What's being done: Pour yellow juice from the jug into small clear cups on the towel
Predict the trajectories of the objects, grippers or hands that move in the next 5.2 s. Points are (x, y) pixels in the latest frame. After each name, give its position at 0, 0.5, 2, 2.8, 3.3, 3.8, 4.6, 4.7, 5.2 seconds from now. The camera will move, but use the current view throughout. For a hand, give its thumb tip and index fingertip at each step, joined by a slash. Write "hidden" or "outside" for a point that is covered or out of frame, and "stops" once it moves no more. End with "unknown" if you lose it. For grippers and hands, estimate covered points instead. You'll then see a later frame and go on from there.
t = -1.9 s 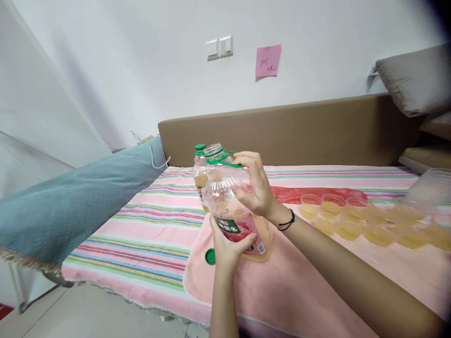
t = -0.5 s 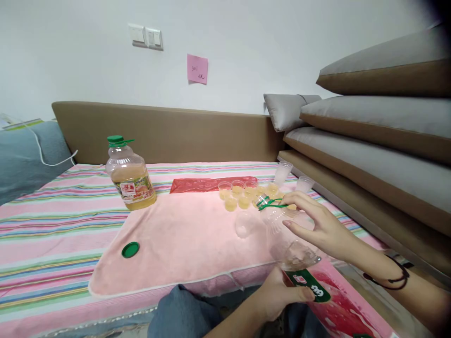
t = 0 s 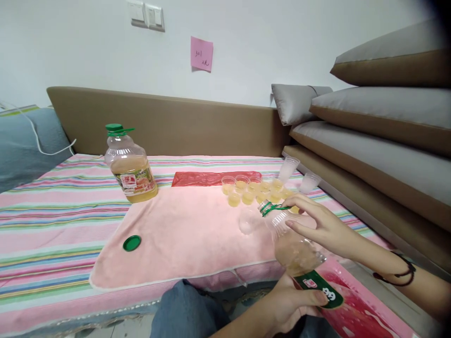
large juice jug with pink label: (324, 284) (318, 277) (325, 278) (327, 280) (327, 280) (326, 278) (321, 274) (320, 272) (288, 261)
left hand: (334, 306)/(324, 271) (328, 300)/(324, 273) (319, 290)/(321, 272) (319, 289)/(322, 273) (320, 290)/(322, 272) (320, 290)/(321, 272) (316, 282)/(317, 267) (316, 281)/(316, 266) (285, 272)/(278, 229)
right hand: (287, 220)/(282, 210) (280, 221)/(275, 213) (272, 217)/(268, 213) (271, 217)/(268, 214) (269, 217)/(267, 214) (271, 216)/(266, 212) (271, 210)/(268, 207) (272, 208)/(268, 203) (276, 195)/(272, 183)

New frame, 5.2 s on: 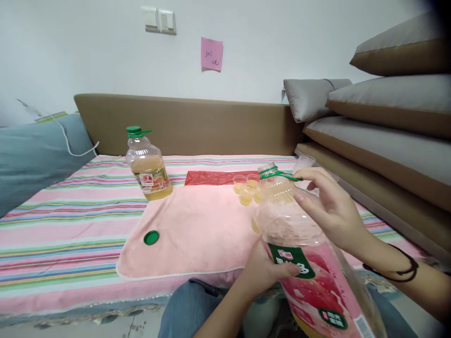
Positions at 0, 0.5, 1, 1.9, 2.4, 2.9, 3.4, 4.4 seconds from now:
large juice jug with pink label: (310, 258) (210, 211) (176, 193) (173, 192) (170, 187) (165, 188) (164, 183) (164, 183)
small clear plastic cup: (259, 223) (259, 223) (259, 223) (259, 223) (259, 223) (259, 223) (259, 223) (297, 203)
left hand: (306, 270)/(296, 228) (214, 235)/(198, 213) (177, 211)/(164, 193) (185, 206)/(145, 198) (190, 206)/(148, 196) (189, 206)/(147, 200) (255, 226)/(236, 206) (303, 207)/(288, 194)
right hand: (296, 192)/(291, 180) (215, 182)/(210, 169) (190, 179)/(182, 163) (249, 196)/(239, 194) (299, 235)/(283, 232) (295, 223)/(290, 228) (282, 217)/(274, 214) (312, 204)/(308, 201)

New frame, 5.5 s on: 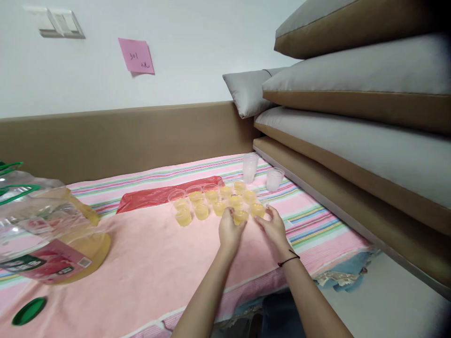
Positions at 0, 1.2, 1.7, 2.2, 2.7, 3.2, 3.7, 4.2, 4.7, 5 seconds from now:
left hand: (244, 221)/(237, 213) (245, 220)/(237, 210) (246, 220)/(239, 211) (245, 221)/(238, 211) (245, 220)/(238, 211) (246, 220)/(239, 211) (247, 221)/(238, 208) (233, 251)/(234, 236) (236, 266)/(245, 258) (235, 268)/(244, 262)
right hand: (256, 215)/(265, 205) (255, 214)/(264, 205) (254, 211)/(262, 208) (254, 212)/(262, 208) (255, 215)/(262, 211) (255, 214)/(261, 209) (254, 216)/(263, 209) (267, 220)/(273, 206) (288, 193)/(285, 196) (270, 177)/(277, 167)

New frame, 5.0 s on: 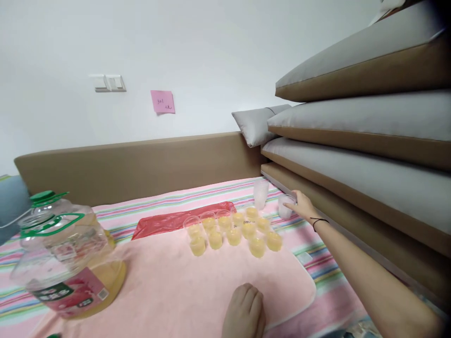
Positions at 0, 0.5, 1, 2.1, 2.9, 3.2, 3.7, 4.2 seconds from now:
small clear plastic cup: (286, 203) (289, 202) (287, 205) hidden (227, 262) (229, 258) (210, 275) (211, 289)
left hand: (256, 306)/(267, 300) (258, 306)/(263, 305) (259, 310)/(263, 309) (260, 310)/(262, 311) (231, 267)/(217, 247) (234, 266)/(225, 252) (213, 291)/(204, 265) (192, 308)/(183, 267)
right hand: (284, 203)/(290, 193) (284, 201)/(294, 189) (287, 202)/(299, 188) unknown

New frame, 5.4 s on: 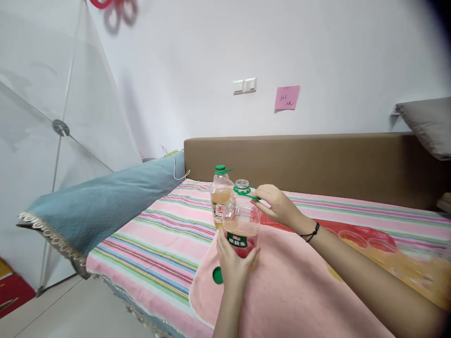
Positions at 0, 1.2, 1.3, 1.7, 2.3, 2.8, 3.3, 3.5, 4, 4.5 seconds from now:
large juice jug with pink label: (242, 225) (275, 248) (276, 250) (275, 252) (392, 318) hidden hidden hidden hidden hidden
left hand: (251, 243)/(222, 226) (284, 279)/(255, 230) (284, 280)/(254, 230) (281, 284)/(251, 231) outside/(326, 267) unknown
right hand: (252, 200)/(252, 204) (321, 236)/(322, 212) (320, 241)/(327, 212) (299, 246)/(315, 216) outside/(393, 274) unknown

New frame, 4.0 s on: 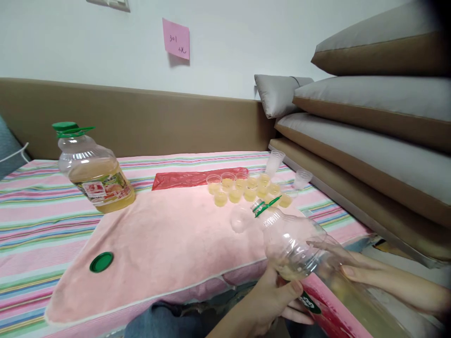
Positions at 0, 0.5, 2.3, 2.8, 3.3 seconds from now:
large juice jug with pink label: (321, 277) (326, 276) (322, 268) (326, 270) (326, 269)
left hand: (302, 284)/(297, 262) (298, 277)/(299, 265) (294, 271)/(290, 252) (296, 275)/(294, 255) (296, 275)/(295, 257)
right hand: (337, 266)/(313, 242) (332, 257)/(309, 242) unknown

